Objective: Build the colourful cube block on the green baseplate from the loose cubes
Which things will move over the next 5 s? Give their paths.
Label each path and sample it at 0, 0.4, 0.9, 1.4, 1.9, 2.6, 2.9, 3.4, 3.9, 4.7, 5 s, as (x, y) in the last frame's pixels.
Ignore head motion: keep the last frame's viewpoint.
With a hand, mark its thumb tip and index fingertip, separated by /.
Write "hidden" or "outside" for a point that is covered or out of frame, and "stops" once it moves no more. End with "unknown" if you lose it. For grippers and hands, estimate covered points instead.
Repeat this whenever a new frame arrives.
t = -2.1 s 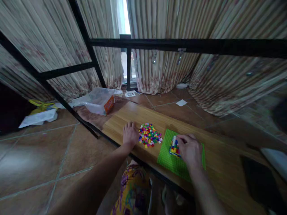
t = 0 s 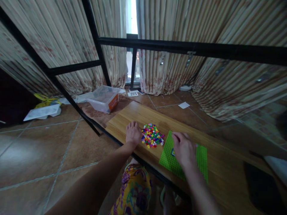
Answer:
small white cube: (186, 141) (195, 141) (180, 140) (179, 139) (180, 138) (178, 139) hidden hidden hidden hidden hidden
small white cube: hidden hidden hidden hidden hidden (163, 143) (162, 143) (161, 142) (172, 140) (183, 139) (179, 139)
right hand: (174, 135)/(171, 135) (197, 143)/(194, 140) (183, 139)/(181, 139) (181, 139)/(181, 134) (179, 139)/(180, 134) (189, 134)/(187, 133) (163, 143)/(162, 144) (163, 143)/(159, 144) (173, 140)/(169, 139) (185, 140)/(185, 139) (183, 140)/(184, 137)

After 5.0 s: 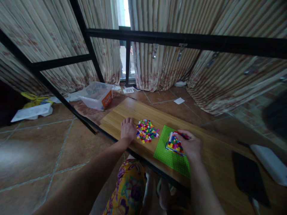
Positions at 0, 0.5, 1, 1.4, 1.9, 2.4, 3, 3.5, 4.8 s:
small white cube: hidden hidden hidden hidden (156, 137) (163, 130) (179, 135) (176, 134) (177, 132)
right hand: (176, 134)/(178, 131) (175, 134)/(175, 132) (179, 132)/(180, 129) (157, 137)/(156, 137) (159, 136)/(156, 136) (165, 132)/(160, 131) (180, 136)/(178, 133) (178, 132)/(178, 133) (179, 132)/(177, 133)

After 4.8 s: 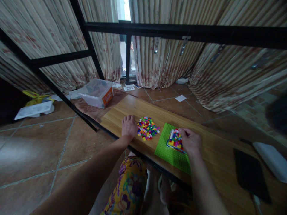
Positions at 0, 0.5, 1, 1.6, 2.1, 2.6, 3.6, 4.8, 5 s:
small white cube: hidden hidden hidden (158, 131) (164, 127) (185, 135) (188, 134) hidden hidden
right hand: (180, 129)/(178, 131) (184, 128)/(180, 130) (179, 129)/(178, 130) (161, 132)/(158, 132) (166, 128)/(162, 127) (187, 134)/(185, 131) (189, 130)/(189, 129) (187, 126)/(181, 124) (159, 124)/(156, 120)

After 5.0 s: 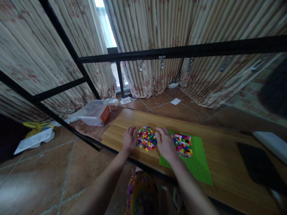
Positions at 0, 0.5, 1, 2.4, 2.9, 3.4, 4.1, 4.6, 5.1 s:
pile of loose colourful cubes: (146, 138) (148, 141) (151, 146) (147, 147) stops
left hand: (135, 130)/(137, 128) (150, 130)/(153, 129) (151, 132)/(156, 131) (137, 133)/(139, 136) stops
right hand: (158, 133)/(155, 129) (152, 133)/(152, 128) (157, 138)/(155, 131) (154, 136)/(149, 135) (154, 138)/(150, 139) (156, 138)/(152, 138) (153, 138)/(153, 137) (152, 135)/(153, 136) (154, 138)/(153, 138)

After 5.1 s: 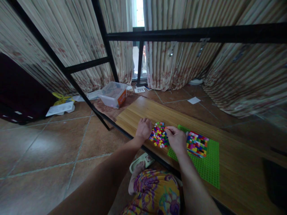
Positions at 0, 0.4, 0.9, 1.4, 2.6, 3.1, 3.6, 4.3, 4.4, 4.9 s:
small pink cube: hidden hidden (151, 138) (163, 130) (166, 127) hidden hidden hidden hidden hidden
right hand: (167, 129)/(165, 129) (164, 130)/(162, 129) (152, 140)/(150, 139) (161, 131)/(161, 130) (168, 126)/(166, 125) (170, 126)/(168, 126) (167, 131)/(165, 128) (166, 128)/(164, 127) (165, 127)/(163, 126) (163, 127)/(164, 127)

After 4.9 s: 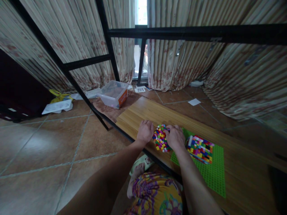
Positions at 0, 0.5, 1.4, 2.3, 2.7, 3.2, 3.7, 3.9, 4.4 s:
small lime green cube: hidden hidden (170, 124) (177, 126) (178, 127) (174, 128) hidden hidden hidden
right hand: (165, 130)/(166, 129) (164, 129)/(165, 130) (172, 125)/(172, 123) (177, 129)/(182, 125) (181, 128)/(181, 126) (175, 126)/(171, 125) (175, 127)/(172, 127) (173, 128)/(171, 128) (166, 131)/(166, 127)

